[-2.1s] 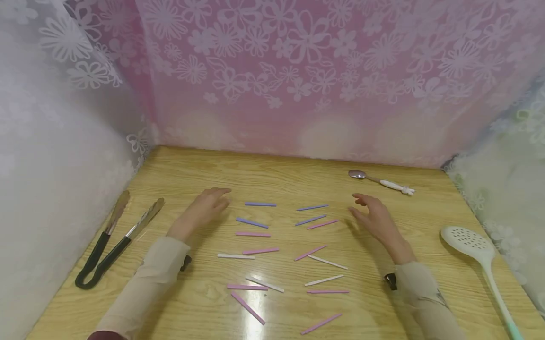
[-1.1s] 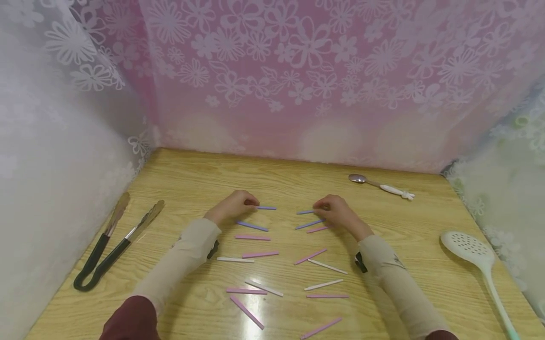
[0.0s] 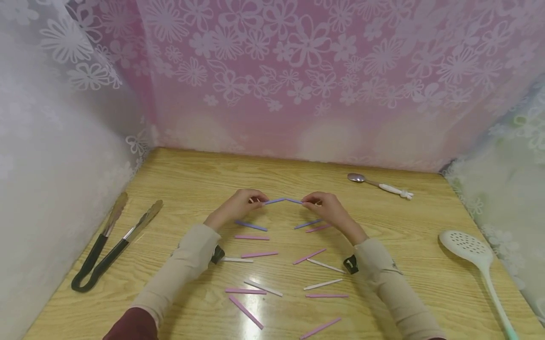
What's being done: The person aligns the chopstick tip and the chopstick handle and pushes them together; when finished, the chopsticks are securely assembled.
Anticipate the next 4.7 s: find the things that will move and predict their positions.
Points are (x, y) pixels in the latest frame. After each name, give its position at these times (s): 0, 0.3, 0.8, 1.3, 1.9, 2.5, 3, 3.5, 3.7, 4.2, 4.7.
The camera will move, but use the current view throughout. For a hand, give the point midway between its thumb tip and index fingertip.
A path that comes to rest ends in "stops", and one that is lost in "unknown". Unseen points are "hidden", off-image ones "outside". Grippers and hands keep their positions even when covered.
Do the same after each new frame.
left hand: (272, 203) (272, 204) (274, 203) (275, 202) (276, 201) (268, 200) (266, 207) (266, 206) (266, 206) (262, 205) (258, 220)
right hand: (308, 203) (307, 204) (304, 206) (303, 206) (304, 205) (312, 206) (311, 211) (310, 212) (309, 212) (313, 209) (317, 222)

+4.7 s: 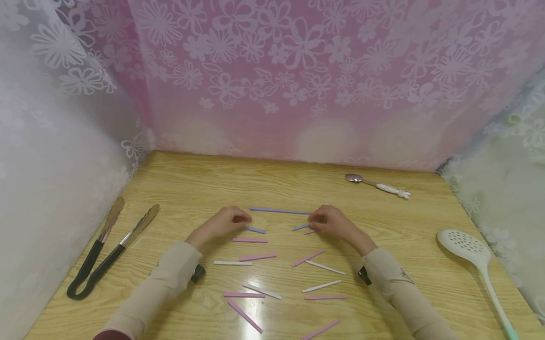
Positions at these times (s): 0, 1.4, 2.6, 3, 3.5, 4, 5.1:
blue chopstick tip: (250, 229) (267, 219) (267, 219) (268, 219) (268, 220) (269, 220) (266, 216)
blue chopstick handle: (307, 226) (297, 219) (295, 220) (296, 220) (295, 221) (297, 222) (295, 218)
left hand: (256, 222) (271, 221) (273, 220) (273, 219) (273, 221) (276, 222) (262, 216)
right hand: (315, 224) (306, 221) (302, 222) (303, 222) (302, 224) (307, 225) (305, 219)

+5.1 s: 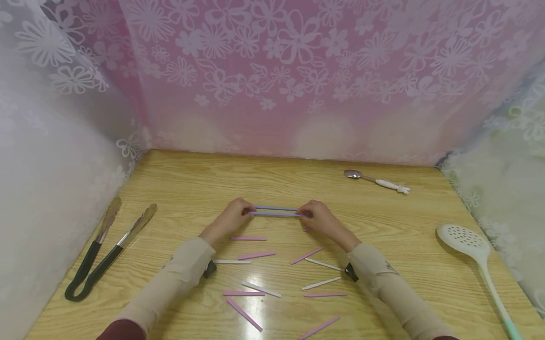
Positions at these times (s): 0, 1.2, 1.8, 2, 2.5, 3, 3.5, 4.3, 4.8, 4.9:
pink chopstick tip: (248, 239) (248, 239) (248, 239) (248, 239) (248, 239) (249, 239) (249, 239) (260, 231) (264, 230) (265, 230)
pink chopstick handle: (307, 230) (307, 230) (307, 230) (307, 230) (307, 230) (320, 228) (320, 228) (309, 229) (303, 230) (300, 230)
left hand: (260, 214) (259, 214) (259, 213) (255, 216) (250, 229) (253, 237) (253, 238) (263, 231) (267, 230) (268, 230)
right hand: (304, 217) (303, 217) (309, 214) (316, 215) (326, 223) (327, 226) (328, 226) (318, 230) (312, 232) (311, 232)

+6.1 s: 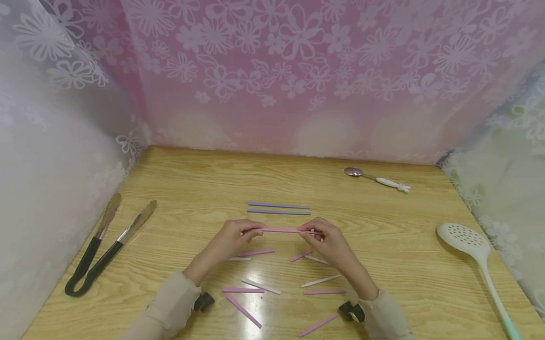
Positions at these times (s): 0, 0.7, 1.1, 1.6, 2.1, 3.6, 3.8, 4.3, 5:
left hand: (271, 230) (268, 232) (265, 228) (258, 224) (261, 219) (258, 219) (255, 218) (255, 239) (265, 252)
right hand: (305, 233) (305, 235) (310, 231) (312, 228) (310, 222) (308, 223) (310, 221) (316, 236) (317, 248)

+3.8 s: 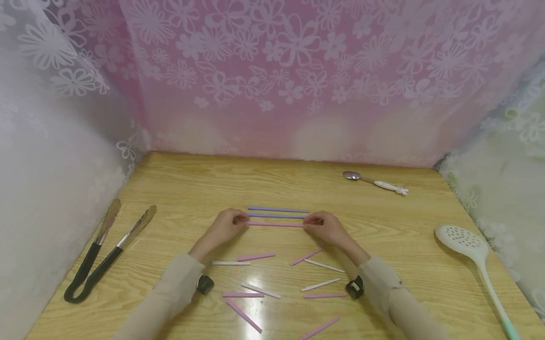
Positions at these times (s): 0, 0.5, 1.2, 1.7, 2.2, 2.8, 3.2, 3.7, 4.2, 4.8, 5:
pink chopstick tip: (256, 257) (256, 257) (257, 256) (257, 256) (263, 250) (267, 246) (267, 245) (267, 243) stops
pink chopstick handle: (307, 257) (307, 257) (307, 256) (307, 254) (305, 245) (301, 245) (302, 243) (298, 244) stops
left hand: (255, 222) (255, 243) (264, 256) (263, 255) (270, 251) (272, 247) (271, 246) (272, 243) stops
right hand: (310, 224) (315, 239) (316, 251) (316, 252) (316, 246) (312, 246) (311, 244) (304, 246) (301, 247) (299, 244) (297, 244)

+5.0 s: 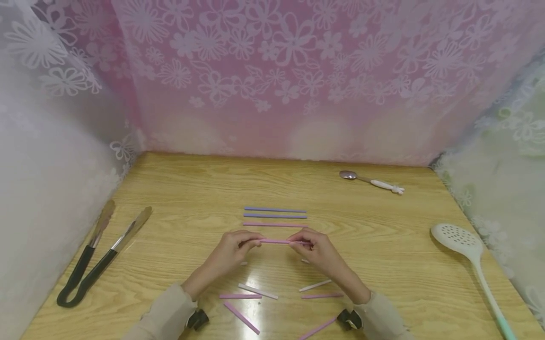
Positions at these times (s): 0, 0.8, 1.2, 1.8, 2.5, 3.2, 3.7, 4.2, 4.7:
left hand: (269, 241) (271, 241) (264, 238) (258, 235) (256, 233) (255, 233) (253, 232) (247, 236) (241, 254)
right hand: (295, 244) (302, 243) (306, 240) (305, 238) (303, 235) (303, 235) (303, 234) (313, 232) (320, 255)

